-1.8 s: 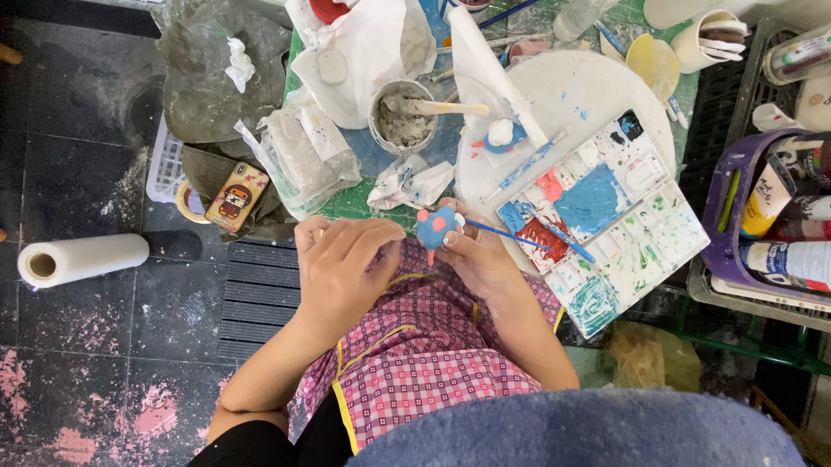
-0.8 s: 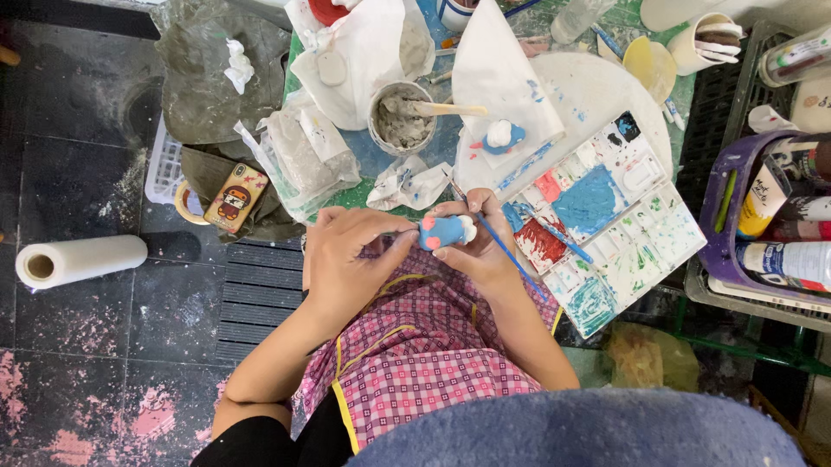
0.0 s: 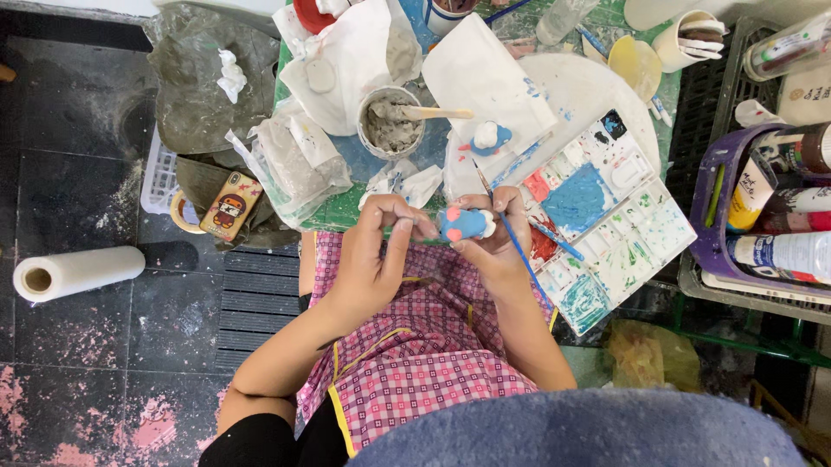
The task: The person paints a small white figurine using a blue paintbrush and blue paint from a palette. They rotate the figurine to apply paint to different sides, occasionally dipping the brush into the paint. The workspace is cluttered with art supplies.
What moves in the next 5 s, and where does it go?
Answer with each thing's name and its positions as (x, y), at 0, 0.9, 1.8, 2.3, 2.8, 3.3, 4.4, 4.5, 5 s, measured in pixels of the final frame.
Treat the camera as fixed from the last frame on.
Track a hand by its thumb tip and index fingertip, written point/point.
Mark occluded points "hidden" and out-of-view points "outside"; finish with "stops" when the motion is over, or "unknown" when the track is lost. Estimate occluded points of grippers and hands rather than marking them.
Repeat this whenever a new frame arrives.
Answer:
blue, pink and white figurine: (466, 224) (471, 232) (463, 233) (462, 235) (471, 235) (464, 242) (467, 247) stops
left hand: (410, 221)/(410, 214) (442, 246)/(438, 235) (426, 245)/(428, 237) (407, 228)/(416, 229) (406, 234)/(405, 226) (433, 258)/(436, 248) (441, 258)/(438, 238) (437, 253)/(436, 241) (427, 253)/(429, 246)
right hand: (454, 244)/(495, 208) (461, 250)/(500, 212) (455, 254)/(489, 215) (453, 257)/(485, 216) (470, 254)/(494, 214) (455, 264)/(484, 221) (460, 268)/(484, 223) (462, 267)/(484, 221) (463, 272)/(479, 224)

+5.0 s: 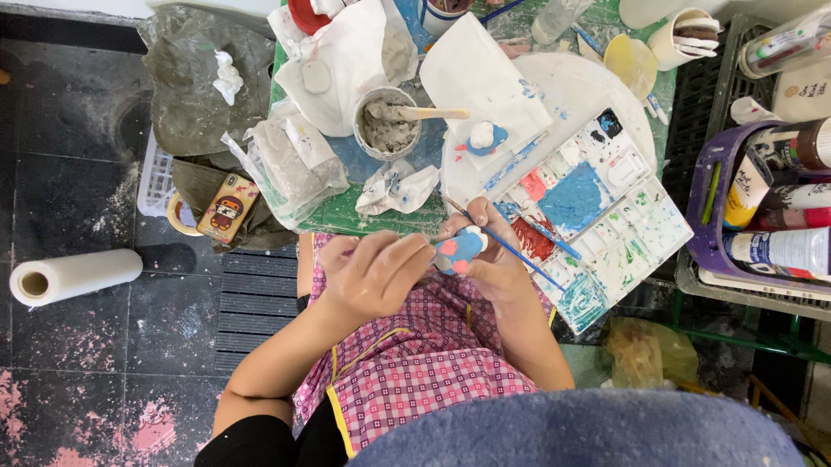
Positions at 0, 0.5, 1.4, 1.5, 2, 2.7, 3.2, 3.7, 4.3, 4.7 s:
blue, pink and white figurine: (461, 248) (460, 246) (458, 241) (459, 240) (461, 236) (457, 232) (459, 228) (465, 227) stops
thin blue paintbrush: (504, 244) (504, 240) (507, 250) (509, 250) (509, 249) (500, 261) (501, 258) stops
left hand: (426, 252)/(427, 246) (425, 259)/(422, 250) (414, 260)/(410, 252) (422, 270)/(416, 265) (410, 248)/(409, 237) (426, 247)/(421, 238) (420, 263)/(426, 254) (430, 248)/(425, 239) (433, 252)/(417, 247) (414, 241)/(418, 230)
right hand: (462, 271)/(478, 223) (452, 266)/(482, 222) (445, 257)/(491, 227) (444, 255)/(492, 225) (451, 245)/(498, 225) (456, 235)/(493, 234) (456, 230)/(493, 229) (458, 227)/(498, 228) (458, 223)/(499, 229) (449, 227)/(499, 222)

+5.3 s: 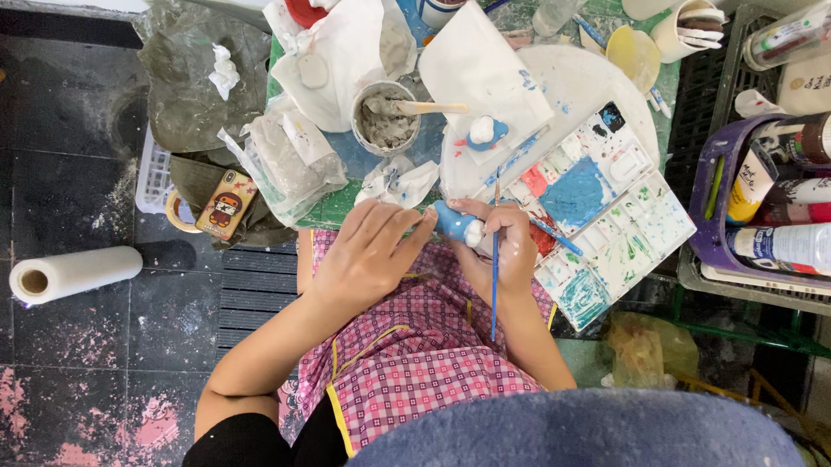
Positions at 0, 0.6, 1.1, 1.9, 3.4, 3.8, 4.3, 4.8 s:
blue, pink and white figurine: (457, 224) (448, 224) (445, 237) (442, 236) (443, 248) (462, 246) (470, 252) (457, 243)
thin blue paintbrush: (496, 258) (483, 255) (494, 257) (479, 262) (492, 261) (515, 263) (524, 277) (526, 285)
left hand: (410, 246)/(428, 214) (417, 243)/(415, 233) (387, 218)/(388, 214) (403, 242)/(414, 220) (416, 225)/(414, 213) (404, 223)/(425, 202) (445, 253)/(470, 234) (456, 273)/(456, 228)
right hand: (448, 229)/(490, 225) (444, 229)/(478, 227) (435, 248)/(478, 232) (439, 243)/(469, 236) (436, 260)/(476, 241) (453, 256)/(498, 237) (467, 252)/(515, 253) (480, 249)/(515, 266)

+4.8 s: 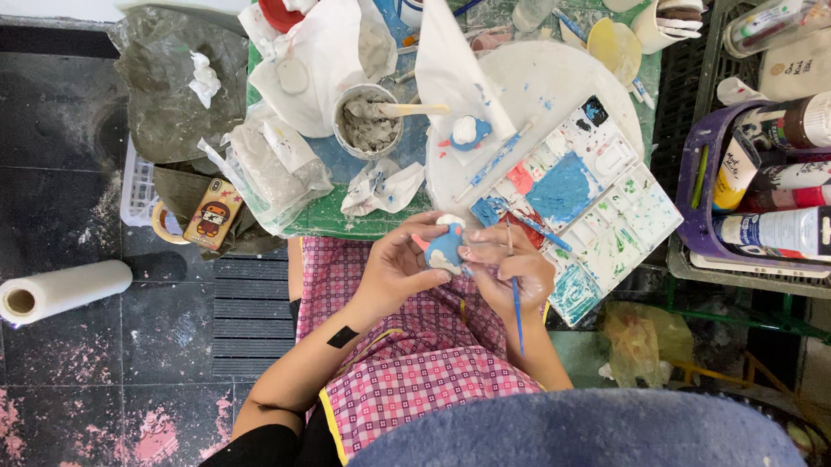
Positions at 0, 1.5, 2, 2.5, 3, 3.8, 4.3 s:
blue, pink and white figurine: (444, 246) (430, 239) (405, 218) (342, 211) (306, 215) (348, 218) (364, 224)
thin blue paintbrush: (515, 285) (520, 289) (562, 299) (564, 283) (467, 267) (655, 204) (559, 103)
scrap of blue paint film: hidden (468, 259) (515, 282) (508, 234) (425, 224) (386, 179) (386, 179)
left hand: (445, 277)/(443, 232) (432, 264)/(423, 220) (403, 233)/(394, 192) (365, 232)/(323, 178) (329, 239)/(285, 181) (369, 239)/(333, 186) (381, 244)/(352, 191)
right hand: (468, 251)/(503, 267) (476, 259)/(517, 265) (514, 271)/(556, 269) (525, 234)/(559, 243) (440, 227)/(442, 221) (636, 192)/(623, 172) (547, 133)/(567, 98)

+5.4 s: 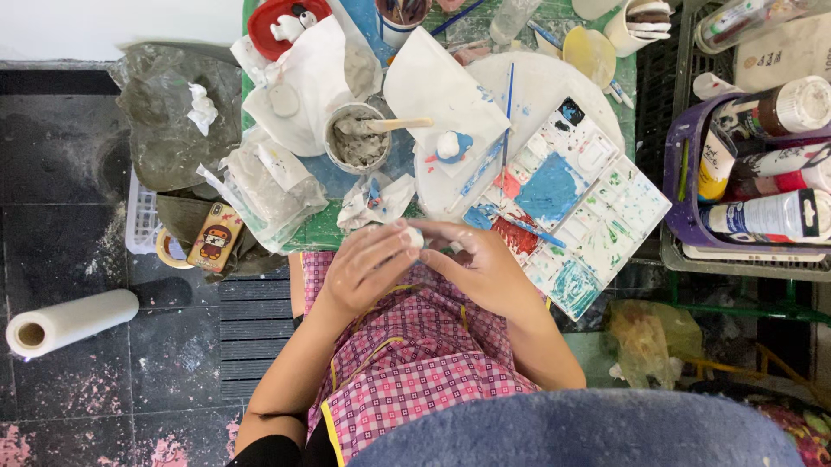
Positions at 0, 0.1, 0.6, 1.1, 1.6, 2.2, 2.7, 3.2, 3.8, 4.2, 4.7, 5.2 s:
blue, pink and white figurine: (409, 241) (412, 252) (395, 257) (400, 242) (399, 244) (403, 243) (406, 248) (411, 252) (415, 250) (411, 249) (399, 249) (393, 246)
left hand: (408, 264)/(413, 252) (408, 272)/(415, 266) (390, 277)/(398, 268) (392, 252)/(399, 229) (399, 262)/(399, 223) (398, 265)/(403, 219) (401, 277)/(404, 220) (405, 281)/(404, 223) (396, 274)/(414, 231) (398, 277)/(408, 226) (388, 270)/(402, 222) (396, 265)/(389, 211)
right hand: (426, 256)/(415, 224) (427, 262)/(412, 238) (415, 251)/(411, 249) (419, 240)/(420, 240) (419, 245)/(414, 218) (419, 239)/(423, 234) (427, 244)/(425, 240) (439, 249)/(433, 241) (443, 243)/(436, 242) (437, 239)/(433, 237) (440, 230)/(434, 229) (412, 264)/(415, 221)

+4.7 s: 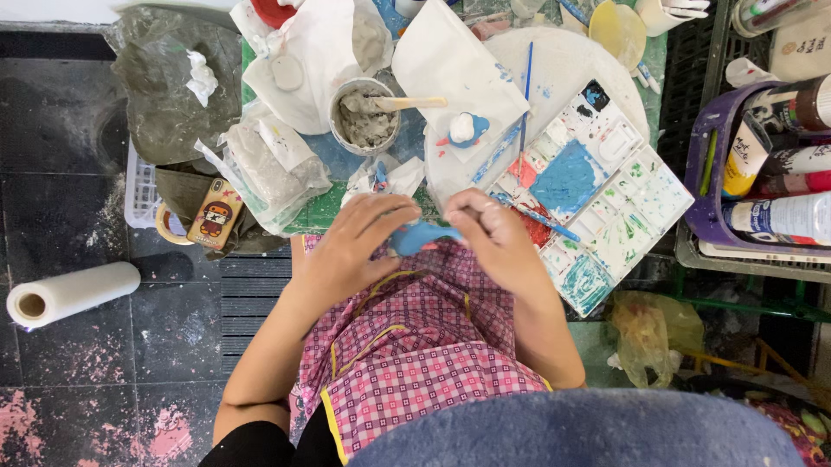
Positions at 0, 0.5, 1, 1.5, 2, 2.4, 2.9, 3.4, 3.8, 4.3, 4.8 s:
left hand: (397, 258)/(416, 211) (406, 255)/(403, 198) (405, 265)/(420, 215) (399, 275)/(422, 220) (405, 274)/(423, 219) (407, 272)/(423, 212) (408, 272)/(423, 210) (408, 271)/(422, 207) (411, 267)/(423, 213) (407, 273)/(424, 216) (414, 270)/(413, 210)
right hand: (453, 220)/(447, 219) (423, 254)/(429, 210) (437, 244)/(434, 213) (443, 239)/(431, 211) (444, 233)/(454, 219) (443, 224)/(454, 211) (441, 222)/(455, 206) (443, 220)/(459, 206) (450, 218)/(475, 216) (471, 216)/(492, 216) (435, 254)/(423, 237)

